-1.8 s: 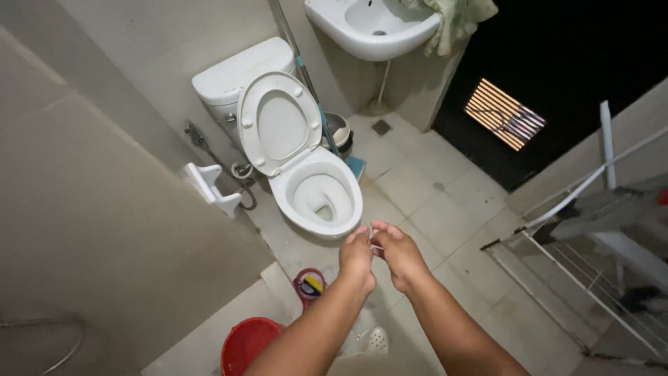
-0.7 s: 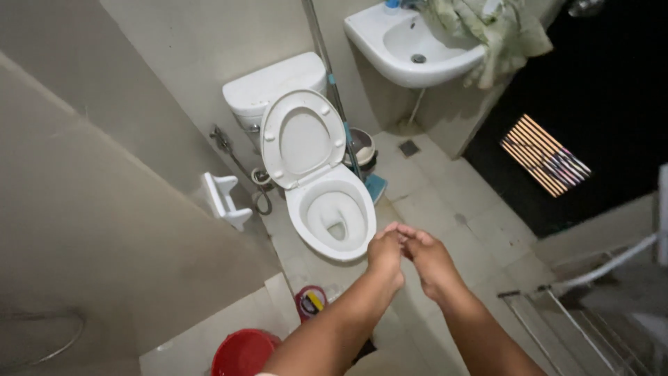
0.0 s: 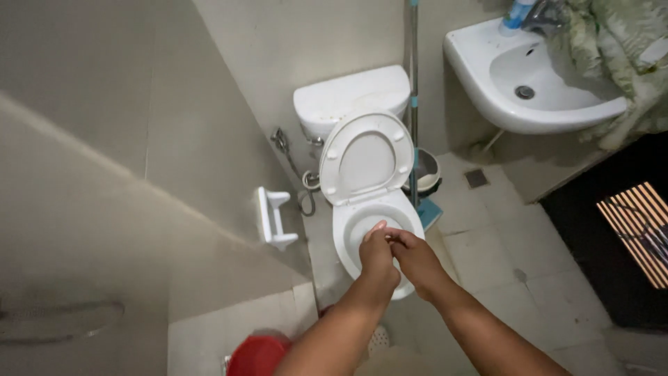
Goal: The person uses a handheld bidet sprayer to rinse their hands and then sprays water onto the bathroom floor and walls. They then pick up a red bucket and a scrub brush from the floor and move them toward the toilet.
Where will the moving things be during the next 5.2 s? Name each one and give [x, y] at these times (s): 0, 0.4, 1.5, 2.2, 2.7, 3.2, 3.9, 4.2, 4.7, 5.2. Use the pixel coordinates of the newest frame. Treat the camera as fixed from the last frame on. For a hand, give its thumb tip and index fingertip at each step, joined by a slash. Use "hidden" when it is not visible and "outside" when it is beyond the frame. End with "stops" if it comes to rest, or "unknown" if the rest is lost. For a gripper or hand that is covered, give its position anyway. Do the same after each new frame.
chrome handheld bidet sprayer: [281, 141] [281, 141] [281, 141] [281, 141] [281, 141] [281, 141] [289, 134] [280, 122] [284, 148] [293, 148]
left hand: [382, 228]/[386, 220] [357, 199]/[359, 191] [342, 170]/[334, 165] [321, 149]/[312, 153] [302, 124]/[298, 120] [283, 130]/[272, 130] [292, 135]/[290, 139] [280, 122]/[276, 123] [288, 143]/[281, 152] [297, 143]/[290, 151]
right hand: [391, 240]/[382, 234] [366, 204]/[357, 199] [368, 141]/[358, 139] [342, 133]/[335, 130] [309, 114]/[304, 111] [298, 114]/[298, 113] [302, 130]/[301, 129] [307, 137]/[305, 134] [306, 133]/[302, 131] [314, 151]/[306, 145]

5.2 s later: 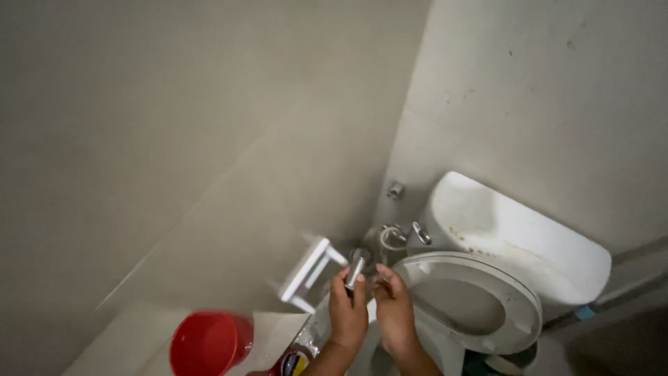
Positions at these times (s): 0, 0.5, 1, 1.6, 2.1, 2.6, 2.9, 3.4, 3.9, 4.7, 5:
chrome handheld bidet sprayer: [356, 269] [334, 356] outside outside outside outside outside outside outside outside outside
left hand: [360, 277]/[350, 270] outside/[326, 351] outside outside outside outside outside outside outside outside outside
right hand: [376, 285]/[376, 268] [360, 347]/[360, 309] outside outside outside outside outside outside outside outside outside

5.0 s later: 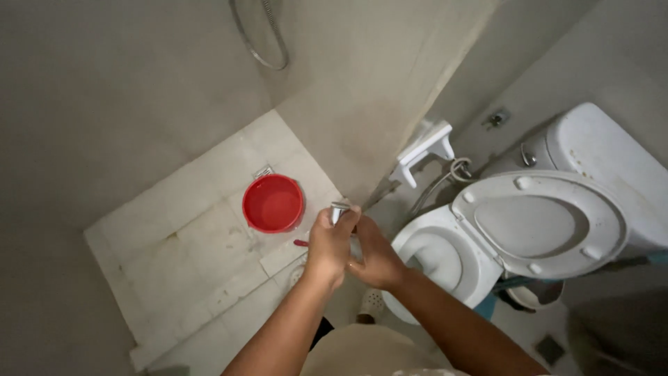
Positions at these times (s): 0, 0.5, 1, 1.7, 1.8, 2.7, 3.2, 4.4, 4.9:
chrome handheld bidet sprayer: [340, 212] [326, 198] [321, 198] [337, 163] [329, 167] [332, 181] [327, 208] [307, 147] [326, 149]
left hand: [356, 210]/[353, 209] [338, 185]/[343, 195] [336, 162]/[355, 171] [346, 157]/[354, 159] [340, 148]/[348, 152] [342, 172]/[353, 169] [330, 186]/[337, 191] [288, 155]/[315, 158] [284, 107]/[319, 105]
right hand: [340, 255]/[348, 214] [304, 232]/[331, 205] [298, 222]/[328, 193] [324, 206]/[344, 189] [314, 203]/[335, 182] [319, 219]/[339, 185] [320, 225]/[335, 204] [302, 183]/[316, 156] [316, 182]/[333, 157]

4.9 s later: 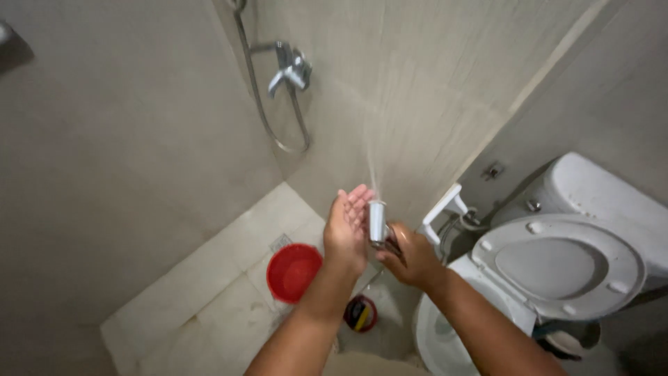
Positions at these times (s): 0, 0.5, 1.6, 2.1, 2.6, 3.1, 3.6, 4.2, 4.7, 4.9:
chrome handheld bidet sprayer: [378, 225] [417, 202] [450, 215] [439, 222] [460, 221] [485, 224] [459, 226] [427, 219] [435, 220] [433, 215]
left hand: [339, 194]/[365, 188] [403, 182]/[426, 177] [478, 221]/[470, 218] [460, 223]/[454, 221] [487, 226]/[470, 225] [519, 235]/[490, 216] [498, 237]/[474, 221] [451, 220]/[444, 226] [456, 220]/[446, 224] [458, 219]/[447, 224]
right hand: [374, 255]/[383, 230] [407, 237]/[414, 203] [443, 241]/[439, 219] [449, 248]/[440, 220] [457, 253]/[449, 227] [480, 242]/[461, 231] [460, 245]/[453, 216] [438, 253]/[428, 226] [443, 256]/[435, 229] [436, 247]/[427, 224]

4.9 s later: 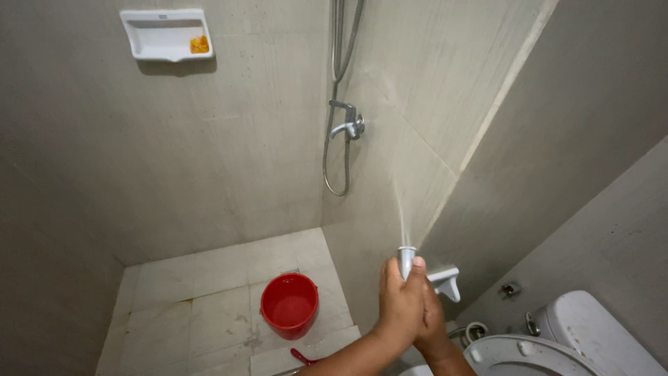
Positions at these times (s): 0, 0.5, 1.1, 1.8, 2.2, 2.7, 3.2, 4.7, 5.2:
chrome handheld bidet sprayer: [406, 262] [398, 262] [411, 260] [411, 263] [407, 264] [409, 264] [415, 259] [421, 274] [425, 285]
left hand: [417, 262]/[412, 271] [407, 256]/[406, 273] [422, 262]/[415, 270] [422, 273]/[411, 260] [419, 271]/[411, 271] [418, 279]/[404, 267] [424, 279]/[405, 257] [428, 286]/[422, 276] [427, 303]/[424, 292]
right hand: [402, 298]/[403, 277] [400, 298]/[404, 272] [409, 298]/[409, 275] [423, 289]/[408, 280] [405, 298]/[402, 281] [414, 291]/[403, 277] [421, 285]/[406, 278] [432, 298]/[415, 288] [432, 314]/[418, 299]

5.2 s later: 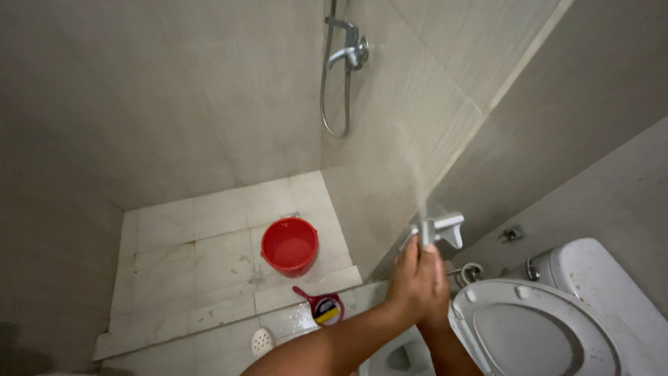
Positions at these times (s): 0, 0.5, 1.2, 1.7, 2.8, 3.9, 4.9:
chrome handheld bidet sprayer: [426, 233] [425, 242] [395, 245] [394, 239] [388, 243] [416, 262] [405, 262]
left hand: [428, 253]/[425, 241] [426, 257]/[425, 246] [405, 257]/[396, 242] [402, 253]/[400, 245] [389, 253]/[395, 255] [417, 273]/[415, 271] [386, 256]/[403, 267]
right hand: [431, 262]/[418, 246] [432, 266]/[415, 252] [401, 275]/[400, 256] [402, 267]/[400, 248] [392, 275]/[392, 255] [416, 292]/[416, 276] [410, 260]/[399, 267]

